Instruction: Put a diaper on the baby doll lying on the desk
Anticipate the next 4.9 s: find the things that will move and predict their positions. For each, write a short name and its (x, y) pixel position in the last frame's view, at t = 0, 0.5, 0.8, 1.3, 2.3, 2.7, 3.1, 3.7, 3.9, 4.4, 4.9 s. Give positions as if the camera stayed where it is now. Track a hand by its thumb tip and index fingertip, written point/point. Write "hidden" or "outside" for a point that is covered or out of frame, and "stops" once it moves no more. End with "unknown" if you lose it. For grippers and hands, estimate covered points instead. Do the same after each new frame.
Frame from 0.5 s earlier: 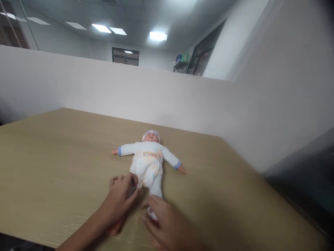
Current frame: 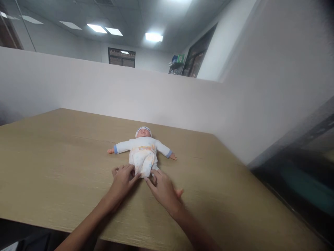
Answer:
white diaper with orange waistband: (143, 161) (142, 160) (142, 160) (142, 162) (142, 164) (141, 165) stops
left hand: (140, 173)/(134, 177) (138, 171)/(136, 170) (138, 171)/(135, 172) (138, 172)/(131, 170) (135, 172)/(133, 172) (130, 171)/(132, 176) (137, 174)/(136, 173) (136, 165)/(138, 161) (135, 165)/(137, 165) (134, 183)/(134, 167) (134, 182)/(136, 174)
right hand: (147, 177)/(149, 176) (148, 176)/(148, 178) (146, 177)/(147, 176) (147, 172)/(155, 167) (145, 173)/(149, 178) (144, 174)/(145, 177) (142, 178)/(142, 177) (144, 168)/(142, 166) (145, 168)/(143, 164) (141, 180)/(142, 171) (141, 184)/(143, 178)

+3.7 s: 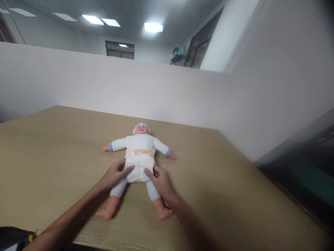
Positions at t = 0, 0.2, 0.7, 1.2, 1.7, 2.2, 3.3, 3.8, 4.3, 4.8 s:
left hand: (135, 166)/(138, 161) (134, 166)/(137, 165) (133, 185)/(134, 167) (133, 184)/(135, 175) (130, 184)/(134, 180) (132, 184)/(135, 176) (129, 180)/(136, 173) (129, 177)/(132, 177) (129, 177)/(134, 174) (129, 176)/(135, 172)
right hand: (144, 169)/(142, 167) (145, 169)/(143, 164) (141, 182)/(142, 172) (141, 186)/(143, 179) (143, 187)/(142, 177) (145, 181)/(144, 176) (143, 188)/(145, 179) (146, 177)/(144, 174) (149, 170)/(151, 179) (146, 174)/(146, 176)

